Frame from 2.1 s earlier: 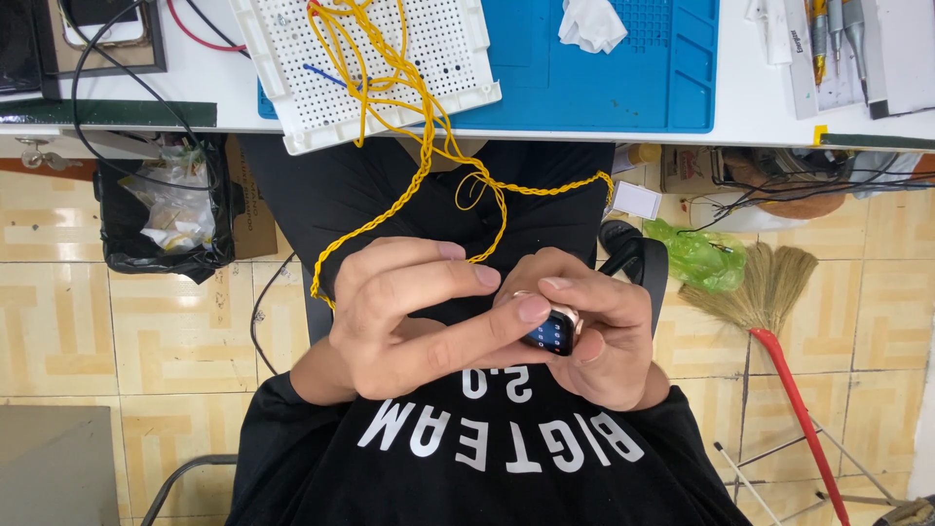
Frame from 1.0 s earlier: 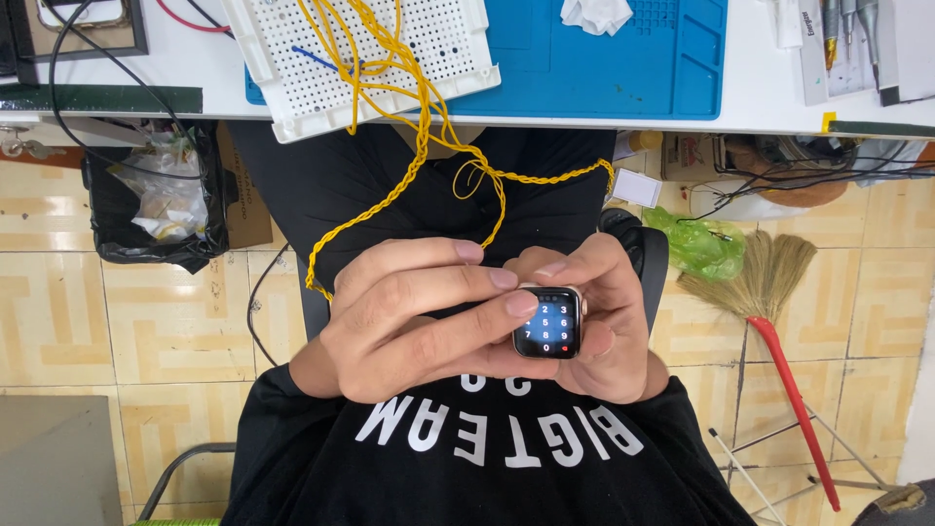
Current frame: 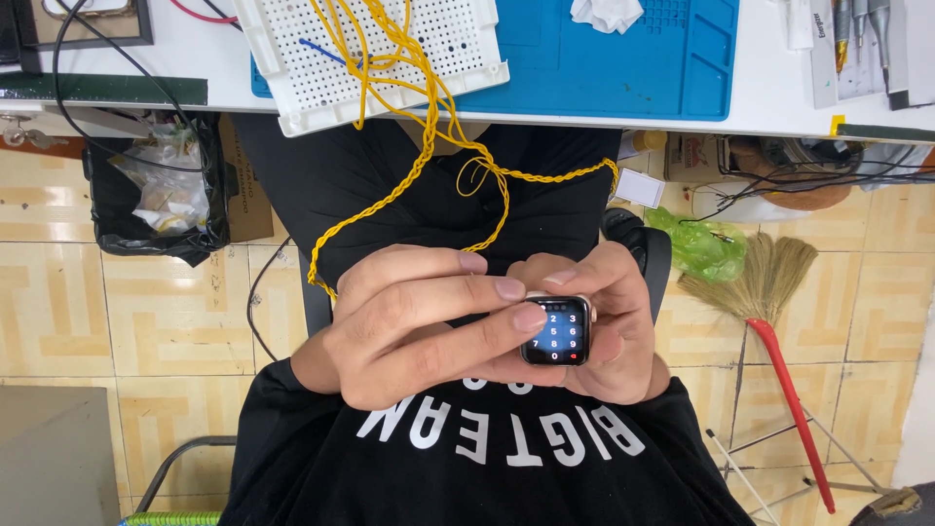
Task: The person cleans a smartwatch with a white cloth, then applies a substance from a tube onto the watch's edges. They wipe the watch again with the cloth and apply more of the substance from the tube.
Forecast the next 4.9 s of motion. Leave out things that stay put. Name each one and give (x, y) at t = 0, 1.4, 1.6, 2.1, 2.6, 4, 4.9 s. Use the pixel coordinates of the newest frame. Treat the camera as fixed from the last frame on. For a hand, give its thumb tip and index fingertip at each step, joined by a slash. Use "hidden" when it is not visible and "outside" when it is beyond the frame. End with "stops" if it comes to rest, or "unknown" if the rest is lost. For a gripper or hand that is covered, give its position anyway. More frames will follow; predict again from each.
gold smartwatch: (555, 330) (559, 327) (556, 306) (552, 291) (551, 295) (576, 320) (573, 328)
left hand: (535, 346)/(525, 313) (552, 326)/(522, 293) (550, 315)/(528, 273) (551, 298)/(525, 265) (541, 339)/(531, 285) (539, 319)/(549, 310) (540, 322)/(545, 338)
right hand: (614, 342)/(560, 293) (602, 332)/(561, 298) (608, 287)/(556, 283) (602, 280)/(549, 261) (584, 295)/(553, 277) (591, 334)/(571, 301) (602, 342)/(575, 314)

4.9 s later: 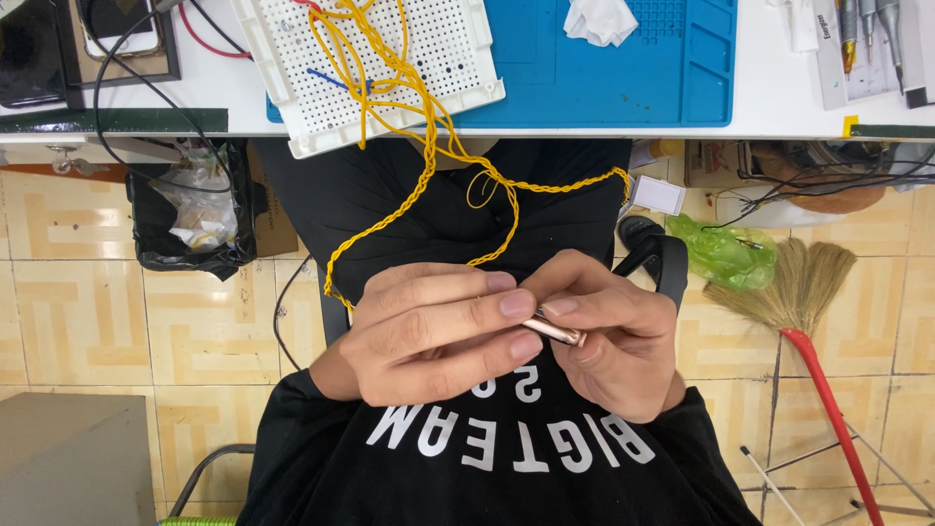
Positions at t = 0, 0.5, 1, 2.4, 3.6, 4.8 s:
gold smartwatch: (554, 330) (555, 307) (550, 299) (520, 239) (564, 73) (564, 73)
left hand: (525, 325)/(526, 340) (544, 345)/(513, 304) (537, 341)/(519, 285) (538, 262)/(518, 209) (85, 10)/(47, 17) (575, 140)/(552, 195)
right hand: (585, 344)/(557, 316) (583, 287)/(536, 272) (576, 277)/(532, 261) (549, 256)/(544, 194) outside (748, 178)/(786, 168)

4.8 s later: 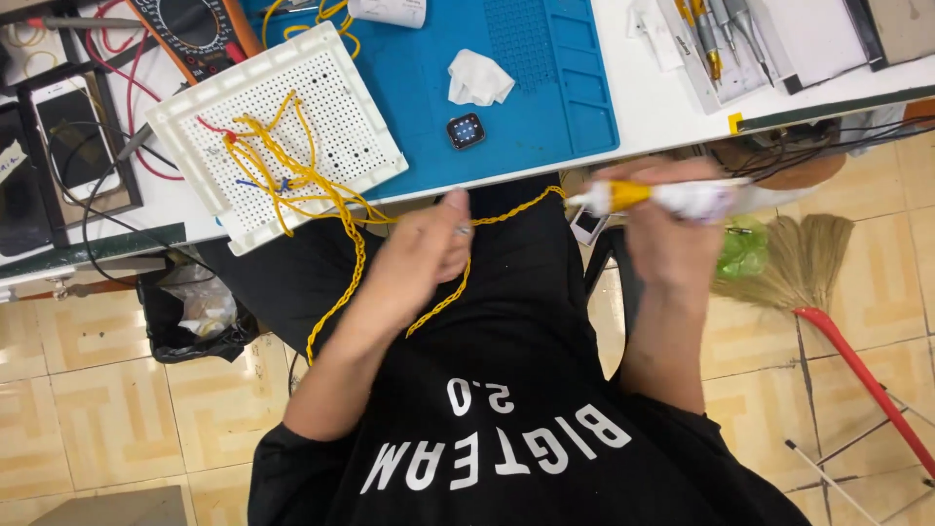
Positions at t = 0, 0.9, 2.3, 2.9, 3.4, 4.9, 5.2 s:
gold smartwatch: (465, 131) (478, 126) (429, 385) (425, 360) (413, 298) (423, 367) (419, 375)
yellow and purple glue tube: (665, 197) (618, 194) (641, 381) (614, 326) (582, 290) (622, 376) (586, 371)
small glue tube cap: (463, 229) (390, 90) hidden hidden hidden hidden hidden
left hand: (456, 193)/(454, 240) (482, 147)/(474, 99) (468, 370)/(411, 363) (468, 387)/(398, 330) (430, 310)/(398, 258) (482, 401)/(418, 323) (485, 392)/(412, 330)
right hand: (625, 191)/(646, 180) (602, 198)/(601, 174) (607, 346)/(541, 321) (611, 343)/(600, 292) (570, 298)/(572, 256) (590, 346)/(525, 328) (582, 372)/(571, 336)

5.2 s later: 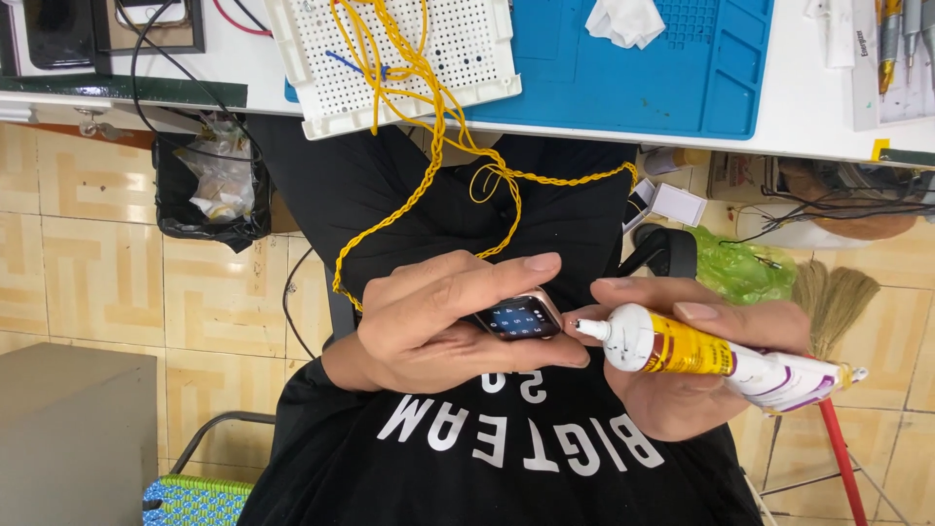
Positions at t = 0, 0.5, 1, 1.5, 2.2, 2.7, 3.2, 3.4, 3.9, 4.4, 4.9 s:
gold smartwatch: (519, 316) (512, 294) (524, 239) (498, 225) (498, 294) (493, 312) stops
yellow and purple glue tube: (719, 361) (706, 308) (689, 257) (680, 263) (666, 352) (654, 387) stops
left hand: (584, 352)/(541, 263) (583, 305)/(526, 238) (544, 258)/(549, 215) (520, 224)/(518, 200) (542, 326)/(488, 260) (524, 335)/(470, 289) (522, 338)/(473, 293) (525, 335)/(477, 293) (530, 330)/(478, 293) (531, 326)/(475, 291) (528, 330)/(467, 297)
right hand: (718, 361)/(705, 318) (709, 320)/(699, 277) (677, 263)/(687, 225) (660, 267)/(672, 220) (654, 299)/(596, 257) (641, 344)/(587, 278) (643, 346)/(591, 283) (647, 337)/(597, 283) stops

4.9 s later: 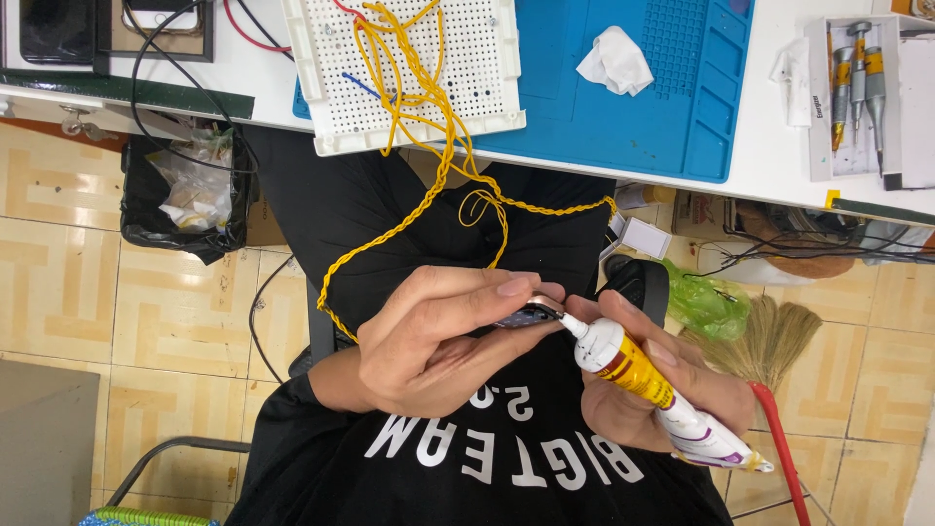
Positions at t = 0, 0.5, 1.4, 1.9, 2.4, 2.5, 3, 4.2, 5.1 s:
gold smartwatch: (530, 311) (529, 311) (540, 315) (551, 315) (556, 312) (556, 312) (536, 312) (524, 306) (514, 224)
yellow and purple glue tube: (665, 394) (666, 395) (673, 392) (676, 394) (676, 392) (676, 392) (674, 388) (669, 395) (723, 62)
left hand: (561, 331)/(516, 292) (563, 330)/(515, 290) (567, 331)/(533, 290) (566, 322)/(541, 293) (570, 317)/(547, 292) (570, 316)/(546, 291) (567, 327)/(534, 285) (569, 318)/(518, 263) (540, 262)/(521, 196)
right hand: (655, 351)/(609, 298) (655, 351)/(605, 301) (657, 346)/(605, 294) (658, 348)/(608, 296) (658, 348)/(607, 295) (658, 346)/(606, 294) (656, 344)/(604, 293) (658, 351)/(603, 305) (701, 63)/(745, 101)

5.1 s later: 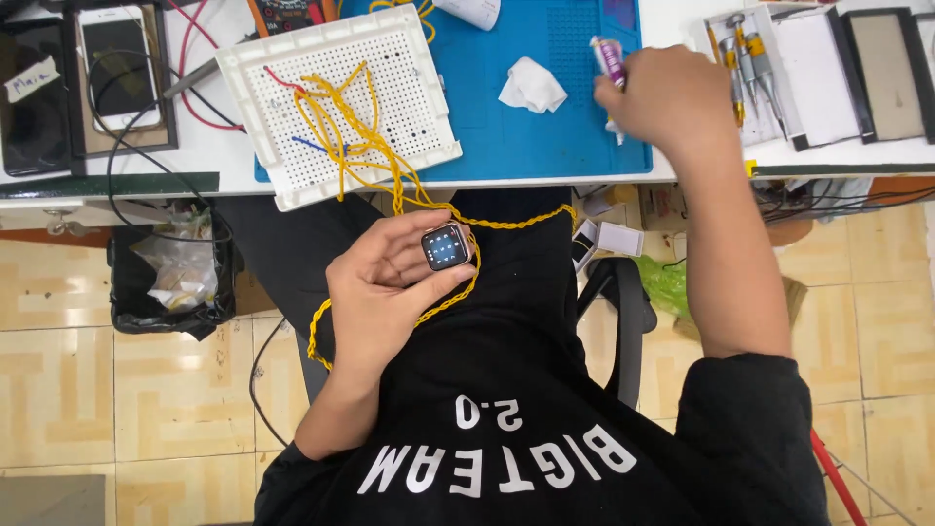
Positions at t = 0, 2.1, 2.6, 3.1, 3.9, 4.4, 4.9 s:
gold smartwatch: (446, 247) (417, 248) (420, 262) (403, 277) (442, 332) (436, 331) (437, 323)
yellow and purple glue tube: (611, 80) (585, 101) stops
white wiping cloth: hidden hidden hidden hidden (497, 299) (479, 311) (479, 309)
left hand: (475, 276)/(447, 222) (436, 279)/(417, 214) (437, 290)/(416, 224) (426, 318)/(402, 249) (464, 364)/(439, 299) (456, 380)/(443, 295) (460, 370)/(444, 290)

